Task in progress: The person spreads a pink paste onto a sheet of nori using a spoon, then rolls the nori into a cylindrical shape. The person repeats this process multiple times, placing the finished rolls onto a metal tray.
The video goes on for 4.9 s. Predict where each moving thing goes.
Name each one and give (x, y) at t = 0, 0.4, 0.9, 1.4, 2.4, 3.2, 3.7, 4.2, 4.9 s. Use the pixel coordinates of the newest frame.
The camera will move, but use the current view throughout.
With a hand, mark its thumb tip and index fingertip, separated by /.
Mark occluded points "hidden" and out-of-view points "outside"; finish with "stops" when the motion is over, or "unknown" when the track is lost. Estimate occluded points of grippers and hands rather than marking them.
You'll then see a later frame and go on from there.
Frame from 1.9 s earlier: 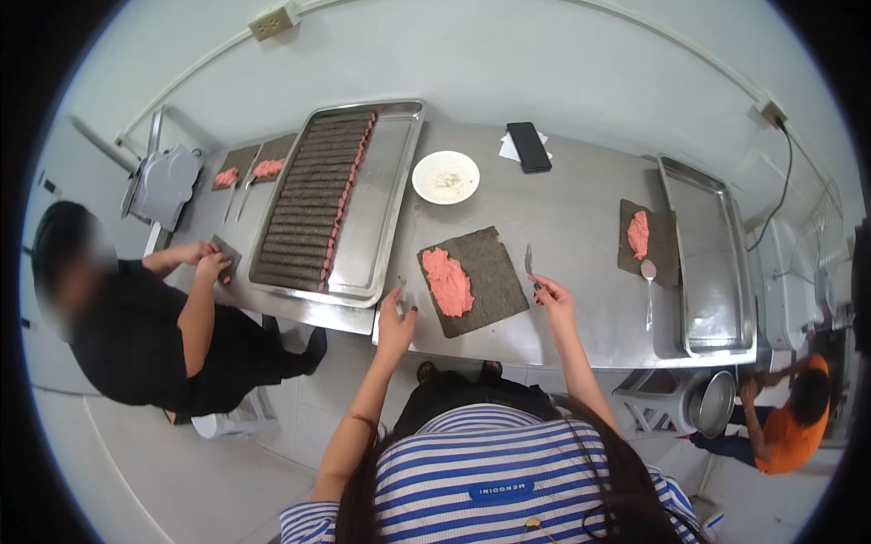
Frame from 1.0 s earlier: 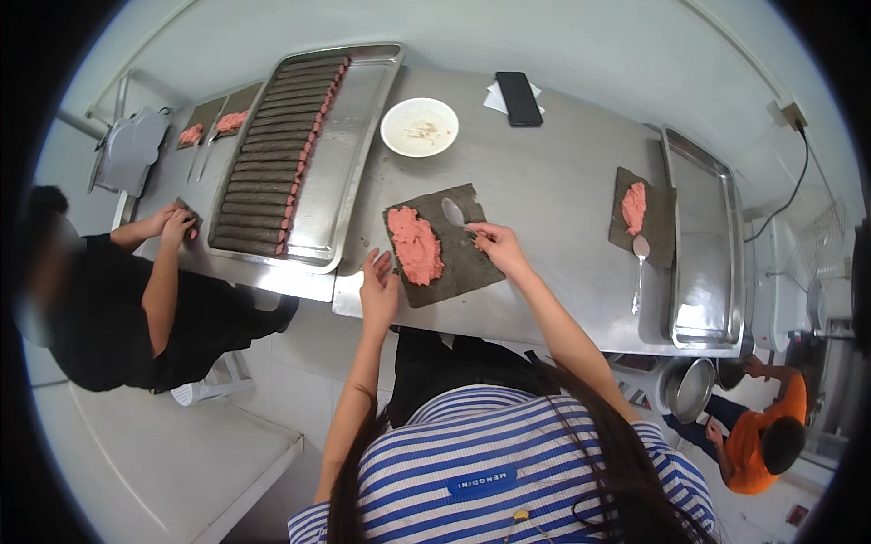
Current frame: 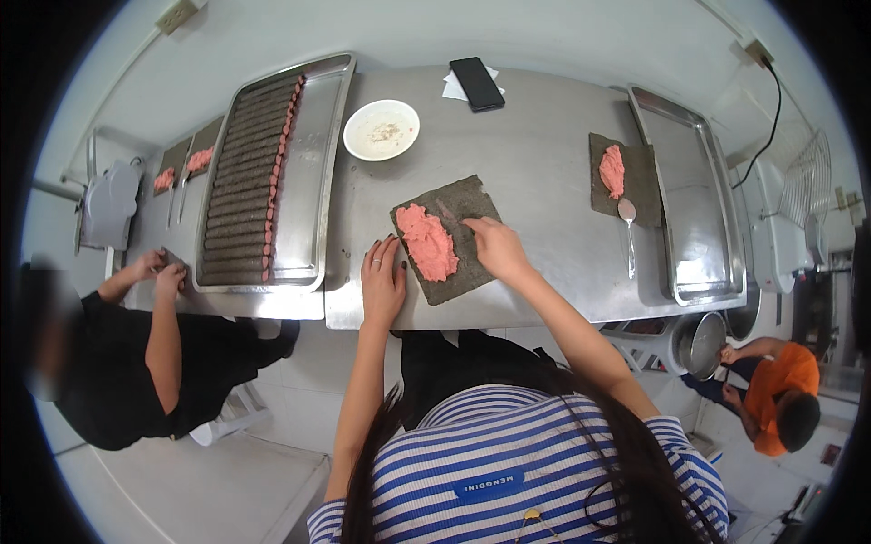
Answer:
metal spoon: (459, 222) (440, 241) (436, 226) (429, 217) (435, 201) (442, 183) (451, 198) (455, 259) (463, 286)
right hand: (478, 236)/(466, 221) (457, 263)/(450, 244) (452, 227)/(451, 222) (448, 223)/(446, 217) (456, 200)/(442, 196) (465, 188)/(453, 184) (470, 203)/(466, 200) (476, 267)/(476, 261) (484, 297)/(475, 283)

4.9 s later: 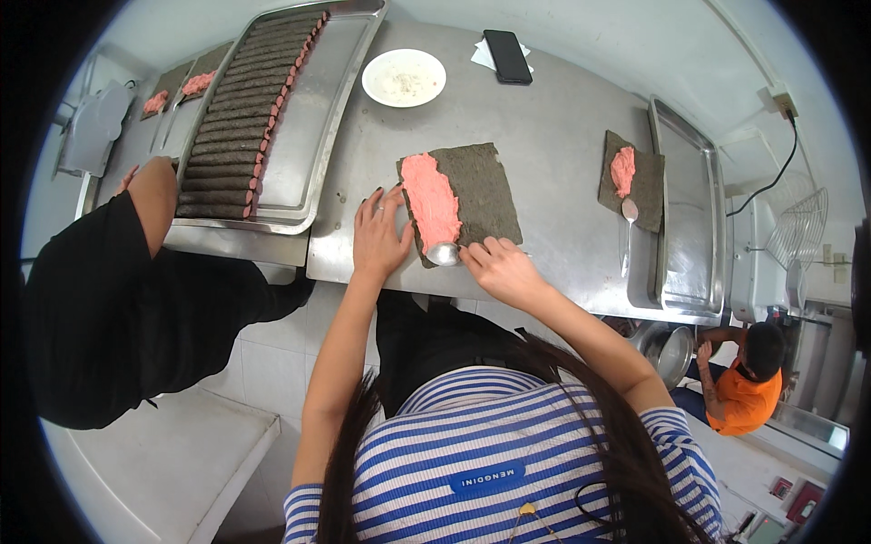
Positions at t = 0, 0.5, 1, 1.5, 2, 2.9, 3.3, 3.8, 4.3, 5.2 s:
metal spoon: (459, 253) (475, 223) (485, 250) (462, 190) (457, 209) (451, 196) (456, 239) (445, 180) (440, 167) (431, 165)
right hand: (479, 267)/(472, 251) (501, 234)/(481, 223) (507, 257)/(492, 250) (493, 195)/(471, 189) (483, 211)/(464, 209) (479, 202)/(463, 198) (482, 239)/(467, 238) (465, 184)/(452, 179) (457, 172)/(450, 168) (442, 175)/(447, 175)

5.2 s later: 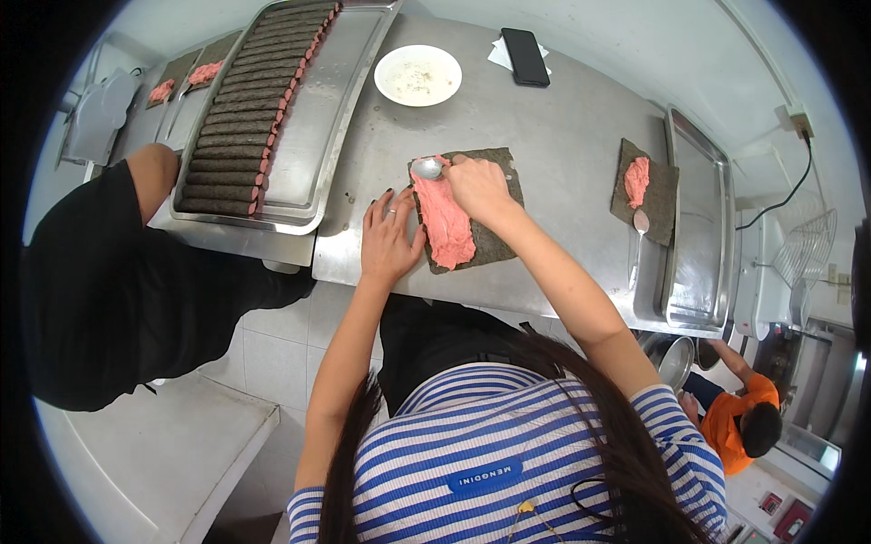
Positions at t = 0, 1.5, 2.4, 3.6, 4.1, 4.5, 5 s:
metal spoon: (444, 167) (483, 154) (484, 242) (468, 227) (470, 260) (463, 269) (498, 255)
left hand: (421, 228)/(412, 201) (420, 228)/(412, 205) (419, 228)/(411, 204) (421, 262)/(411, 195) unknown
right hand: (455, 178)/(459, 178) (505, 166)/(485, 158) (513, 249)/(492, 243) (487, 240)/(481, 229) (484, 279)/(482, 265) (473, 287)/(475, 278) (514, 270)/(511, 261)

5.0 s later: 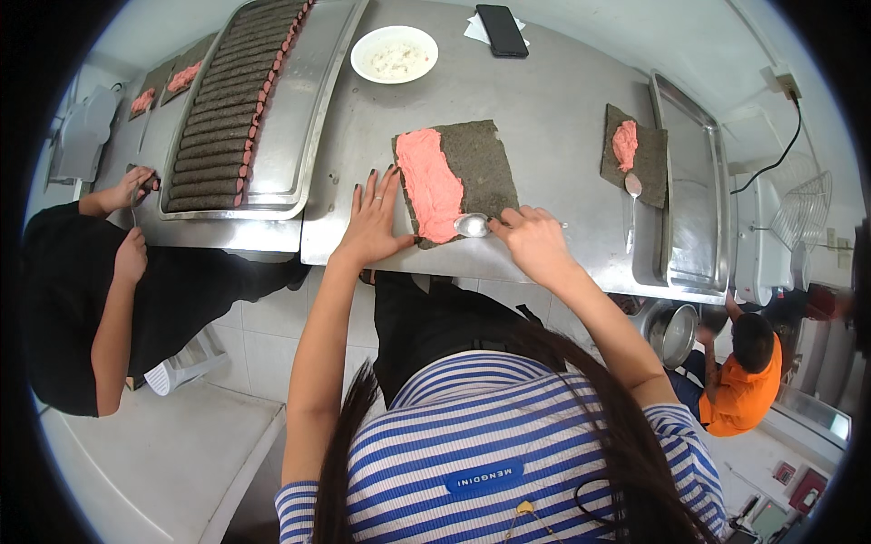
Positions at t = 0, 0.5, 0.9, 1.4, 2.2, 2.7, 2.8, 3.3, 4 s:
metal spoon: (489, 224) (468, 220) (456, 241) (493, 222) (450, 192) (449, 187) (446, 185) (478, 211) (459, 215)
right hand: (506, 239)/(502, 230) (485, 236)/(481, 222) (471, 254)/(471, 245) (511, 233)/(503, 226) (479, 191)/(459, 188) (480, 194)/(460, 190) (473, 194)/(458, 191) (504, 232)/(482, 219) (479, 218)/(467, 213)

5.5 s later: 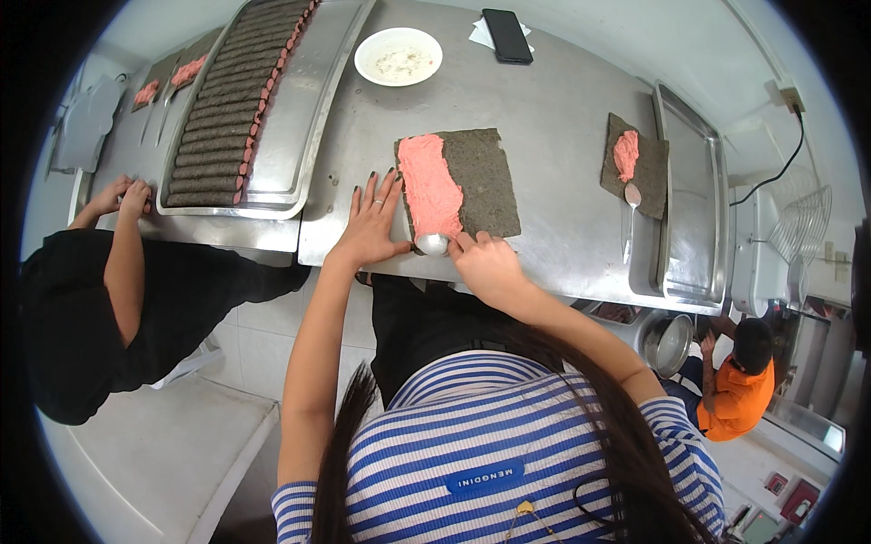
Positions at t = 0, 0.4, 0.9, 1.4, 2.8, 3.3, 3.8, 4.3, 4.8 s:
metal spoon: (449, 245) (476, 236) (469, 222) (482, 243) (451, 205) (436, 197) (471, 222) (446, 256) (448, 251)
right hand: (465, 260)/(465, 251) (492, 247)/(488, 241) (494, 233)/(477, 225) (502, 255)/(490, 243) (482, 206)/(457, 204) (460, 200)/(458, 198) (486, 243)/(480, 229) (464, 272)/(452, 253) (461, 266)/(460, 257)

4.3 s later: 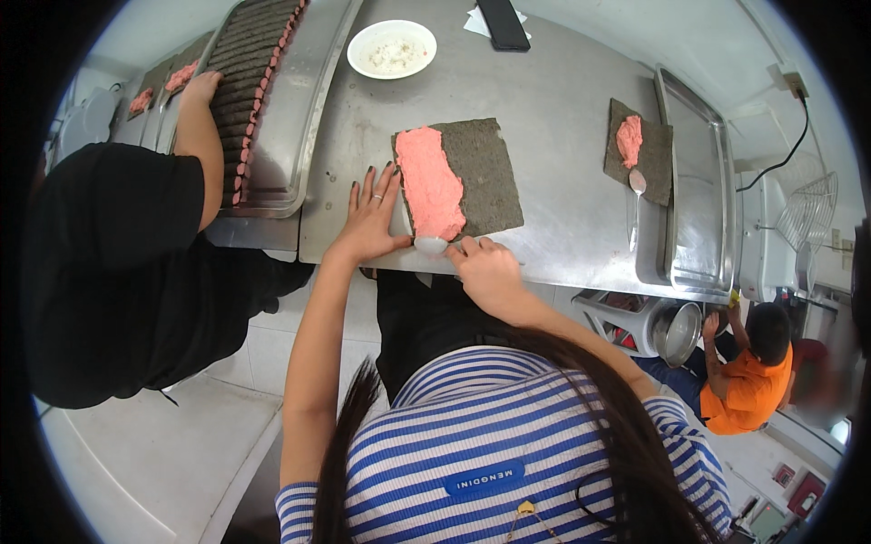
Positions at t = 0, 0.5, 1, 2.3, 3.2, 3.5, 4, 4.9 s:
metal spoon: (448, 249) (450, 243) (490, 220) (441, 146) (429, 135) (452, 127) (457, 172) (474, 232)
right hand: (467, 264)/(454, 245) (463, 259)/(463, 249) (507, 230)/(498, 222) (460, 146)/(444, 147) (442, 144)/(447, 142) (464, 136)/(467, 134) (477, 182)/(466, 181) (493, 257)/(481, 234)

